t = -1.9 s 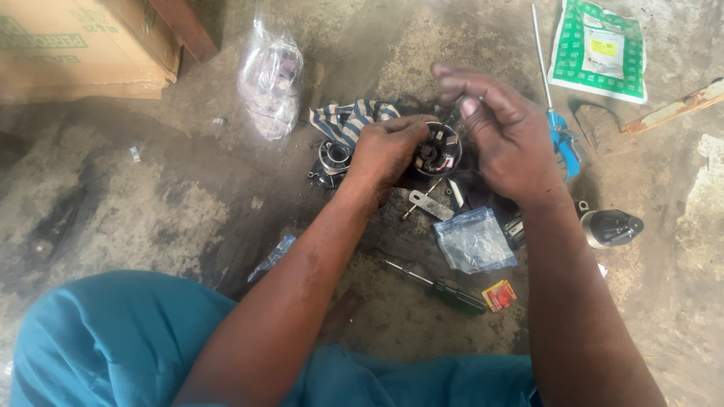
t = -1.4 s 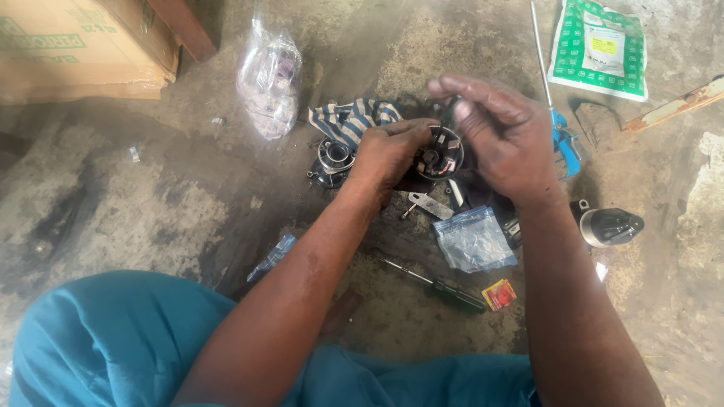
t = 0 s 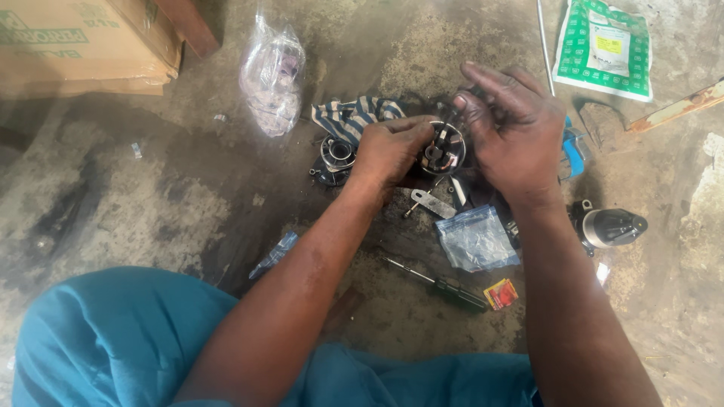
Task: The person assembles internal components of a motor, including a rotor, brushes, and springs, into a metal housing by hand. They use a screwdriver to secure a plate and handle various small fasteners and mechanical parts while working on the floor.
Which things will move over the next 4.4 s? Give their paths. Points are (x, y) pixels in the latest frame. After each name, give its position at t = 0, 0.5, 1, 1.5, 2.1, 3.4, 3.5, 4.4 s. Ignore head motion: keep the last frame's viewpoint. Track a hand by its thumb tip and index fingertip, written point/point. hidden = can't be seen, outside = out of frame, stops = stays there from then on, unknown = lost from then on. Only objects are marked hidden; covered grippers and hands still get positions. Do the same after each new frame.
round metal motor end cap with brush plate: (440, 148) (441, 148) (443, 148) (422, 116) (426, 117) (418, 124) (420, 126) (420, 136)
small green-handled screwdriver: (462, 104) (466, 98) (465, 105) (454, 107) hidden (437, 127) (437, 129) (437, 137)
left hand: (430, 126)/(437, 124) (437, 130)/(442, 121) (432, 126)/(441, 123) (411, 102)/(412, 79) (419, 114)/(415, 88) (416, 122)/(423, 96) (417, 122)/(425, 100) (422, 130)/(434, 112)
right hand: (461, 99)/(466, 67) (457, 97)/(464, 54) (460, 98)/(457, 67) (463, 101)/(462, 97) (451, 96)/(464, 106) (442, 133)/(440, 122) (438, 134)/(438, 131) (438, 143)/(438, 141)

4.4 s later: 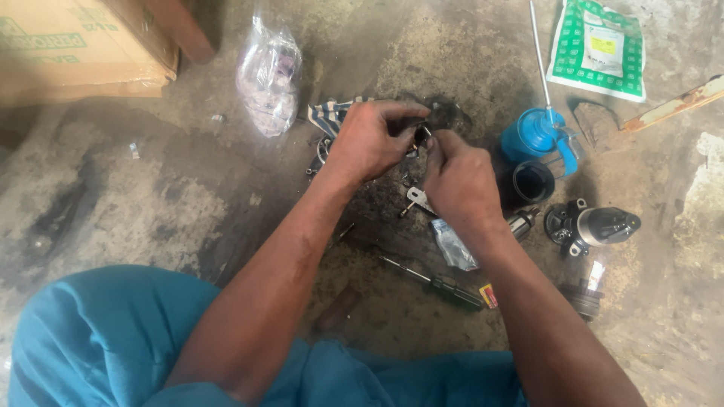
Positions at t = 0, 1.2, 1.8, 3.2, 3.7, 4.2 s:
small green-handled screwdriver: (430, 135) (444, 148) (442, 133) hidden (441, 150) (434, 138)
left hand: (415, 128)/(427, 109) (412, 135)/(427, 115) (414, 132)/(423, 104) (406, 139)/(424, 120) (409, 132)/(420, 110) (415, 130)/(430, 110)
right hand: (431, 140)/(431, 139) (449, 136)/(437, 146) (446, 135)/(447, 136) (428, 142)/(427, 146) (446, 140)/(449, 152) (436, 133)/(425, 144)

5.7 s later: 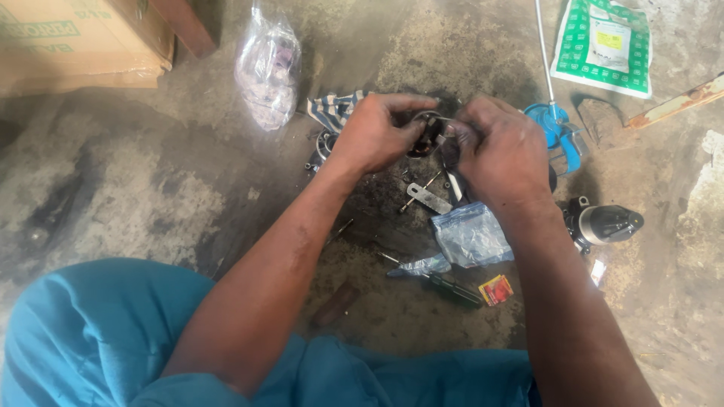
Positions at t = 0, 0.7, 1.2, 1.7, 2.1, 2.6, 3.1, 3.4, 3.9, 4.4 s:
round metal motor end cap with brush plate: (425, 133) (426, 126) (427, 125) (429, 125) (434, 119) (435, 124) (429, 133) (433, 133) (441, 133) (447, 120)
small green-handled screwdriver: (455, 122) (450, 114) (455, 125) (455, 127) (475, 113) (472, 111) (461, 118) (466, 114) (486, 112) (464, 135)
left hand: (422, 129)/(433, 105) (424, 121)/(430, 96) (427, 121)/(440, 99) (425, 118)/(434, 93) (428, 114)/(434, 87) (428, 121)/(433, 101) (429, 126)/(432, 102) (429, 128)/(435, 107) (433, 124)/(441, 102) (435, 123)/(442, 95)
right hand: (460, 128)/(463, 122) (463, 126)/(462, 123) (463, 119)/(456, 139) (448, 140)/(451, 111) (467, 110)/(478, 93) (458, 106)/(475, 94) (439, 134)/(473, 107) (469, 123)/(473, 100) (474, 112)/(485, 93) (442, 135)/(453, 123)

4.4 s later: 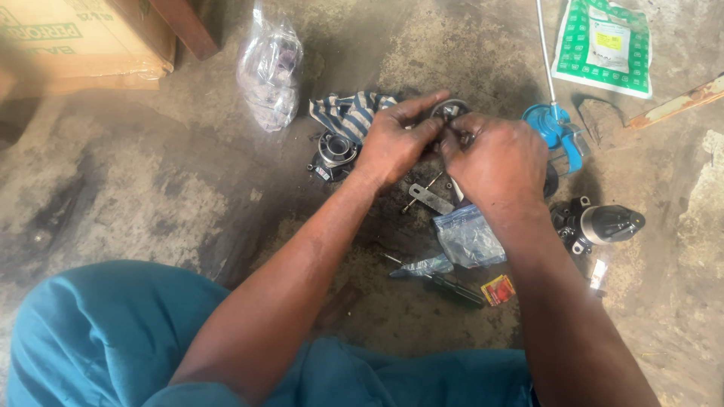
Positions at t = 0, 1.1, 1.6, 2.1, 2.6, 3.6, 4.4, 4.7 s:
round metal motor end cap with brush plate: (449, 122) (453, 128) (415, 162) (446, 135) (451, 129) (454, 127) (453, 124) (415, 156)
small green-handled screwdriver: (466, 137) (544, 116) (491, 145) hidden hidden hidden (513, 106) (504, 116)
carbon brush with copper lead: hidden hidden hidden hidden hidden hidden (484, 92) (468, 100)
left hand: (437, 124)/(444, 96) (435, 121)/(447, 91) (424, 124)/(421, 134) (438, 121)/(451, 95) (436, 126)/(450, 85) (439, 127)/(453, 83) (438, 120)/(448, 80) (436, 105)/(435, 123)
right hand: (444, 137)/(455, 124) (512, 105)/(513, 93) (470, 152)/(469, 143) (448, 182)/(463, 168) (450, 185)/(455, 174) (458, 152)/(460, 133) (480, 90)/(477, 89) (467, 105)/(466, 104)

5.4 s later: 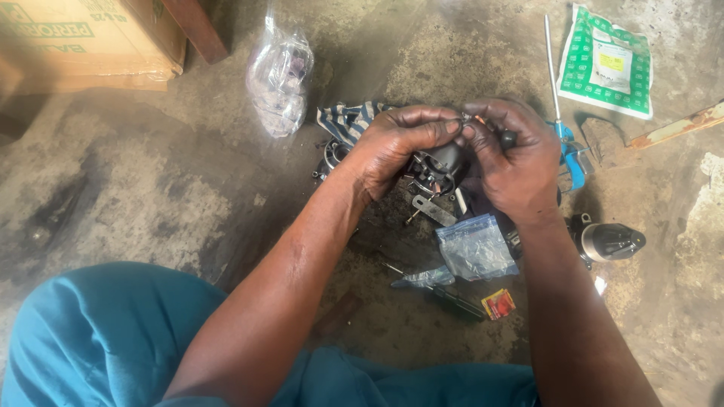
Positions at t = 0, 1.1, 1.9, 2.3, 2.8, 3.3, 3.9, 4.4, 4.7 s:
round metal motor end cap with brush plate: (439, 165) (441, 154) (447, 148) (443, 148) (445, 168) (438, 154) (443, 158) (459, 128) (451, 116)
small green-handled screwdriver: (506, 140) (483, 177) (492, 181) (508, 131) (518, 138) (532, 124) (511, 136) (538, 120) (512, 144)
carbon brush with copper lead: (473, 118) (464, 111) (468, 114) (468, 126) (478, 127) (497, 109) (480, 122) (503, 104) (485, 117)
left hand: (449, 131)/(454, 123) (451, 123)/(454, 114) (458, 128)/(457, 115) (457, 129)/(455, 107) (461, 126)/(466, 130) (436, 130)/(448, 115) (459, 126)/(460, 122) (442, 121)/(445, 96) (436, 109)/(437, 79)
right hand: (468, 126)/(470, 108) (471, 118)/(469, 113) (479, 118)/(478, 121) (473, 116)/(473, 138) (476, 137)/(476, 121) (499, 115)/(502, 115) (473, 129)/(475, 118) (502, 108)/(502, 104) (480, 117)/(485, 115)

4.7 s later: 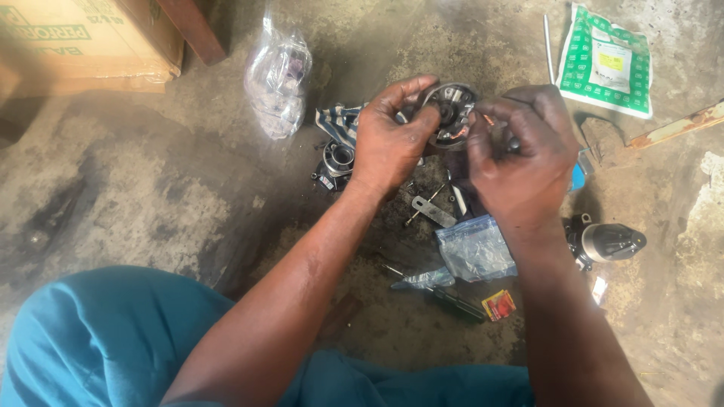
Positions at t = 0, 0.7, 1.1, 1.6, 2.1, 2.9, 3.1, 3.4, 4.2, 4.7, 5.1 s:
round metal motor end cap with brush plate: (450, 115) (456, 114) (460, 114) (448, 120) (444, 130) (440, 148) (441, 151) stops
small green-handled screwdriver: (511, 144) (494, 147) (489, 146) (485, 143) (492, 139) (532, 120) (522, 129) (498, 102) (490, 103) stops
carbon brush with copper lead: (484, 116) (467, 106) (469, 117) (471, 124) (466, 132) hidden hidden hidden hidden hidden hidden
left hand: (435, 108)/(436, 78) (454, 118)/(444, 85) (461, 127)/(451, 88) (448, 121)/(437, 91) (451, 138)/(439, 99) (437, 137)/(435, 121) (437, 142)/(433, 125) (440, 146)/(438, 127) (441, 146)/(437, 127) (441, 144)/(437, 127) (439, 144)/(431, 127)
right hand: (479, 117)/(484, 115) (471, 120)/(476, 111) (475, 123)/(474, 112) (467, 136)/(457, 108) (484, 137)/(458, 113) (521, 119)/(507, 102) (545, 77)/(536, 65) (497, 98)/(512, 57) (484, 101)/(496, 68) (467, 109)/(485, 76) (472, 103)/(488, 56)

